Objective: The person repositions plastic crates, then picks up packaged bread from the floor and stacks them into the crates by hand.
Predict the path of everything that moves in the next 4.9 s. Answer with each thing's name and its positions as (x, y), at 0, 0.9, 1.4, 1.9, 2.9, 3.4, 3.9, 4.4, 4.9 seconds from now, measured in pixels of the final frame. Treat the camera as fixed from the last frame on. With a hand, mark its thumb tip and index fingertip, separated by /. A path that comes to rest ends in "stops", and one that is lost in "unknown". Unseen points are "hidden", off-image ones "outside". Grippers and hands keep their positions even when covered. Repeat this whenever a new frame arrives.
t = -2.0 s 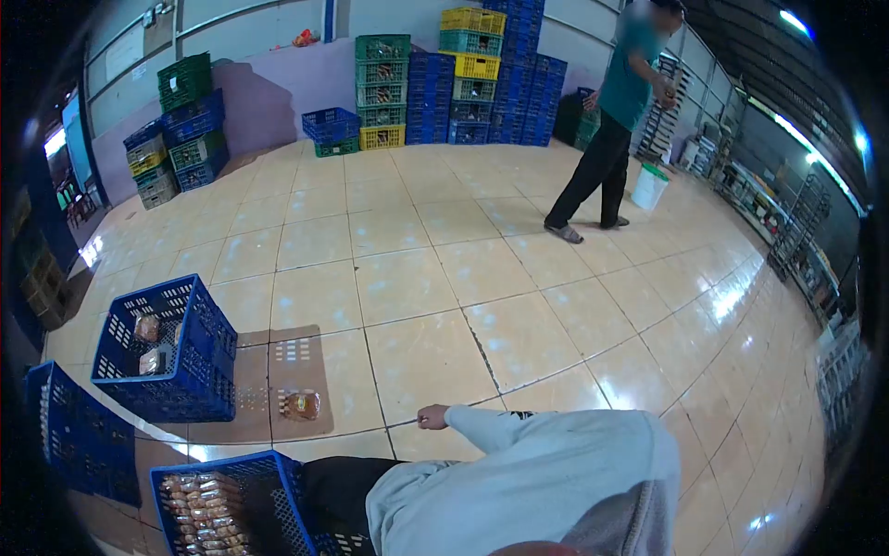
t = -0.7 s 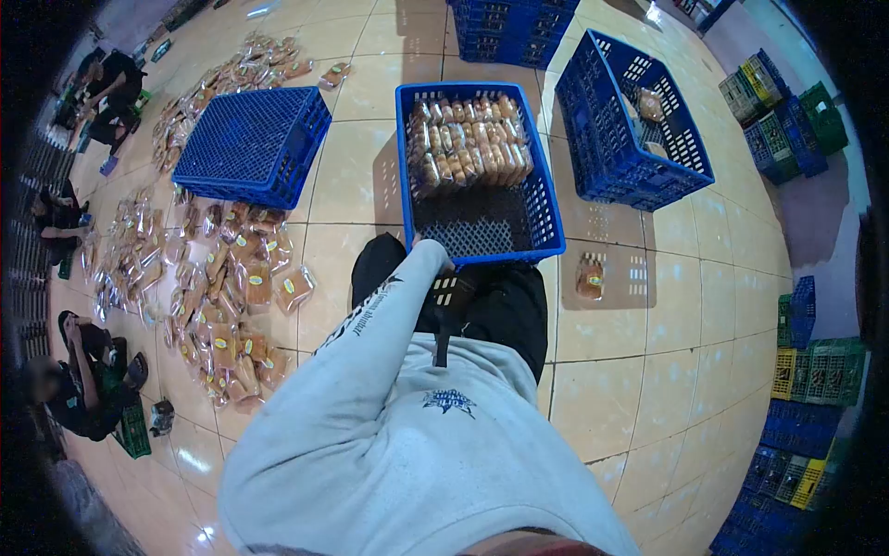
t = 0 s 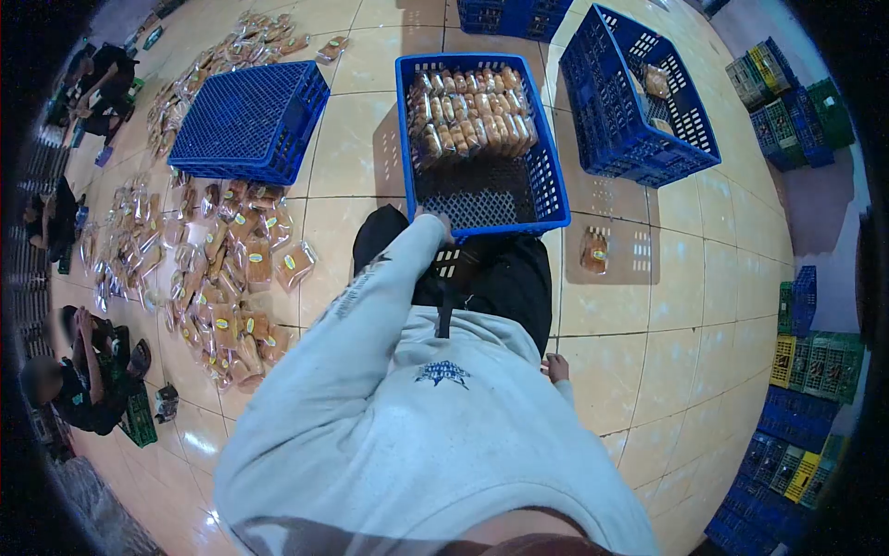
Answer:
blue plastic crate with rows of bread: (479, 146) (438, 63) (401, 26) outside outside outside outside outside outside
left hand: (455, 242)/(444, 223) (393, 123)/(384, 129) (359, 62)/(349, 71) (341, 32)/(327, 32) (325, 3)/(318, 7) outside outside/(320, 1) outside outside
right hand: (548, 352)/(545, 353) (509, 88)/(518, 78) (470, 48)/(479, 39) (421, 7)/outside outside outside outside outside outside

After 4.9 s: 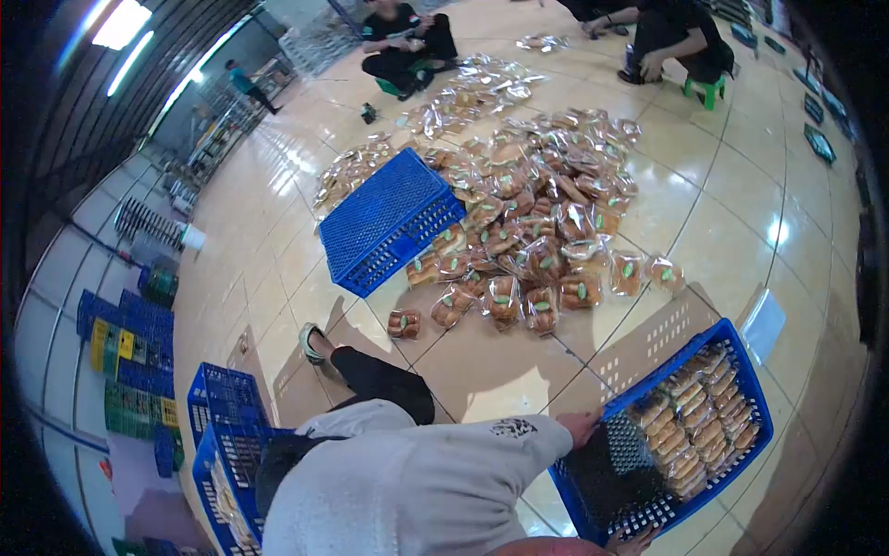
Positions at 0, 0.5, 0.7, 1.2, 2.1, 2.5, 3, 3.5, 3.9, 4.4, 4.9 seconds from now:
blue plastic crate with rows of bread: (664, 438) (682, 413) (683, 410) (682, 411) (690, 403) (691, 407) (679, 404) (677, 413) (667, 436) (688, 403) (696, 424)
left hand: (594, 427)/(600, 410) (608, 430)/(606, 411) (611, 429)/(606, 414) (606, 429)/(601, 413) (607, 421)/(601, 409) (601, 425)/(597, 409) (450, 450)/(448, 452) (466, 470)/(462, 453) (556, 436)/(534, 423) (532, 429)/(542, 431) (435, 302)/(429, 290)
right hand: (629, 515)/(658, 514) (679, 509)/(704, 488) (676, 511)/(700, 491) (675, 508)/(690, 500) (671, 506)/(702, 498) (676, 510)/(707, 495) (688, 501)/(717, 489) (686, 501)/(717, 491) (687, 497)/(713, 490) (630, 359)/(658, 354) (634, 442)/(650, 428)

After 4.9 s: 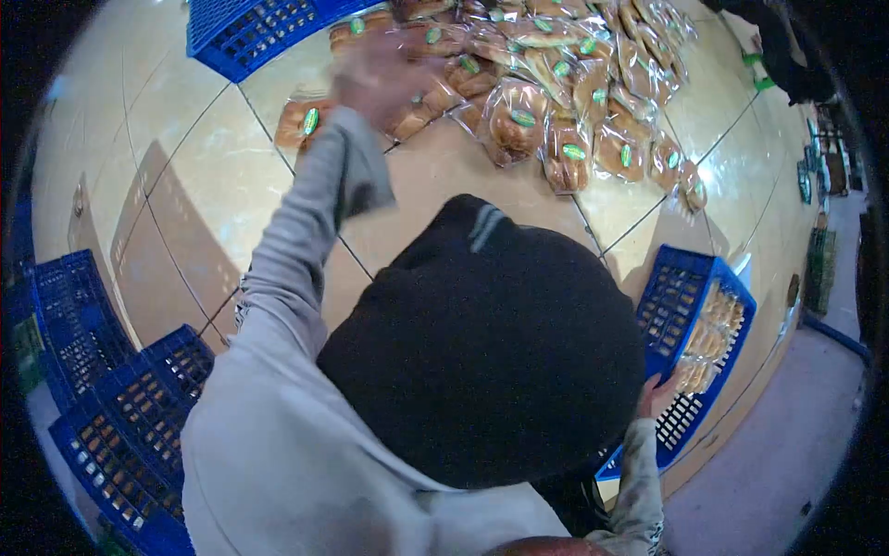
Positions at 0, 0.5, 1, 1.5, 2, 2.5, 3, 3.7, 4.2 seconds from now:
blue plastic crate with rows of bread: (688, 354) (672, 347) (657, 346) stops
stack of packaged bread rolls: (420, 111) (439, 117) (464, 176) (464, 183) (559, 174) (562, 217) (557, 201) (540, 213) (539, 239)
left hand: (446, 73)/(425, 50) (447, 129)/(421, 94) (416, 162)/(389, 133) (385, 164)/(362, 139) (567, 117)/(560, 121) (544, 175)/(520, 159) (543, 184)/(543, 161) (516, 230)/(510, 224) (529, 231)/(534, 236)
right hand: (661, 371)/(681, 360) (626, 405)/(650, 392) (541, 294)/(578, 286) (470, 180)/(513, 169) (570, 196)/(569, 176) (587, 243)/(579, 224) (554, 210)/(594, 202) (548, 227)/(571, 183) (545, 239)/(567, 207)

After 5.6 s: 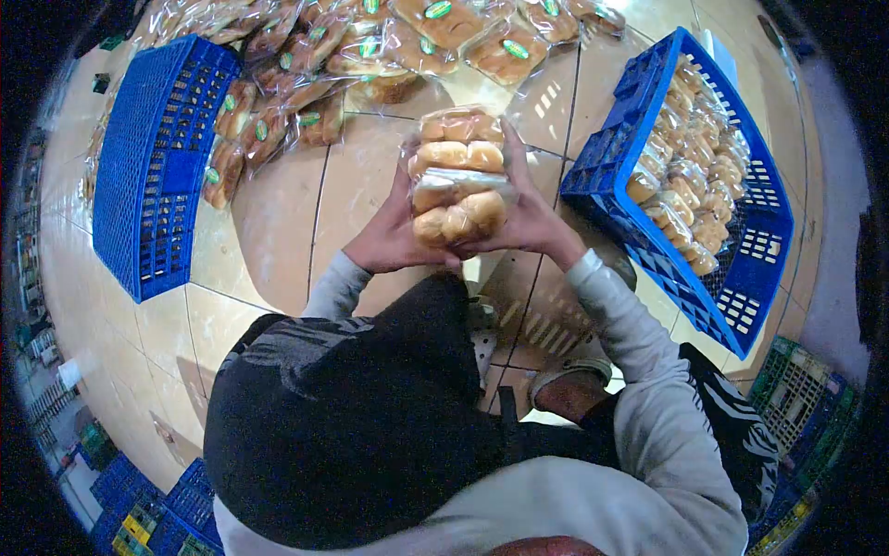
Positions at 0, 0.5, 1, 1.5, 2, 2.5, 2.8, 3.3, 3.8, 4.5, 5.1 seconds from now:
blue plastic crate with rows of bread: (688, 188) (688, 188) (688, 188) (688, 188) (688, 188) (688, 188) (688, 188) (688, 188) (688, 188) (687, 203) (714, 184)
stack of packaged bread rolls: (458, 181) (459, 198) (459, 198) (452, 215) (572, 32) (844, 229) (791, 248) (745, 209) (745, 220) (750, 204) (750, 204)
bread pack with green label: (547, 14) (547, 14) (547, 14) (547, 14) (547, 14) (547, 14) (547, 14) (547, 14) (547, 14) (547, 14) (541, 45)
bread pack with green label: (600, 18) (600, 18) (600, 18) (600, 18) (600, 18) (600, 18) (600, 18) (600, 18) (600, 18) (600, 18) (567, 5)
left hand: (456, 267)/(418, 141) (415, 181)/(413, 142) (391, 197)/(425, 154) (368, 245)/(378, 211) outside unknown
right hand: (468, 249)/(502, 125) (461, 244)/(461, 178) (465, 253)/(457, 197) (460, 244)/(443, 187) (559, 180)/outside unknown

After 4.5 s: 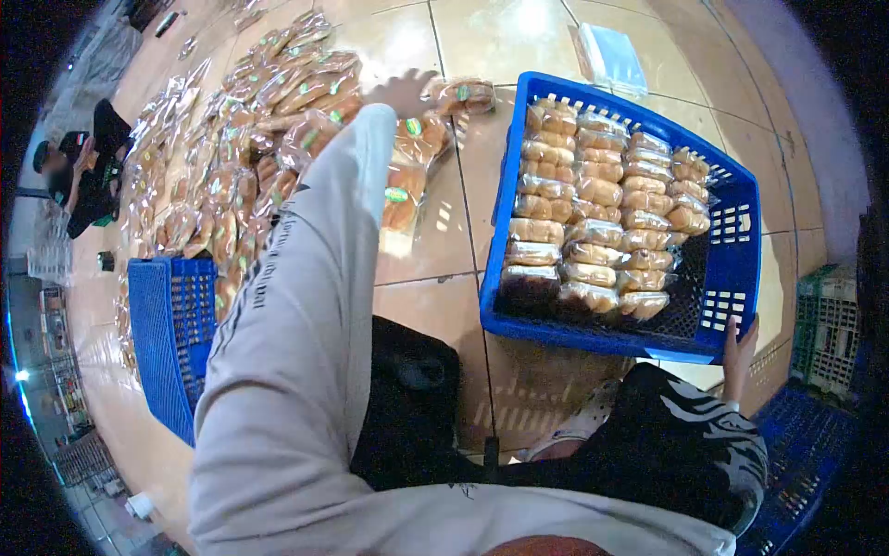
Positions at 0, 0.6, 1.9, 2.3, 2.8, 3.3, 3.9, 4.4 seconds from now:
blue plastic crate with rows of bread: (625, 222) (618, 214) (605, 221) stops
bread pack with green label: (424, 132) (414, 162) (426, 287) (430, 292) (385, 273) (375, 257) (404, 261) (352, 340)
bread pack with green label: (465, 96) (412, 114) (353, 269) stops
left hand: (441, 104)/(431, 73) (426, 152)/(403, 118) (421, 335)/(405, 303) (398, 341)/(371, 322) (325, 316)/(335, 292) (327, 292)/(332, 264) (277, 288)/(279, 282) (327, 351)/(335, 341)
right hand: (734, 321)/(756, 313) (735, 301)/(759, 268) (409, 294)/(437, 246) (417, 310)/(423, 275) (393, 309)/(384, 259) (356, 290)/(365, 245) (374, 282)/(385, 255) (344, 367)/(356, 319)

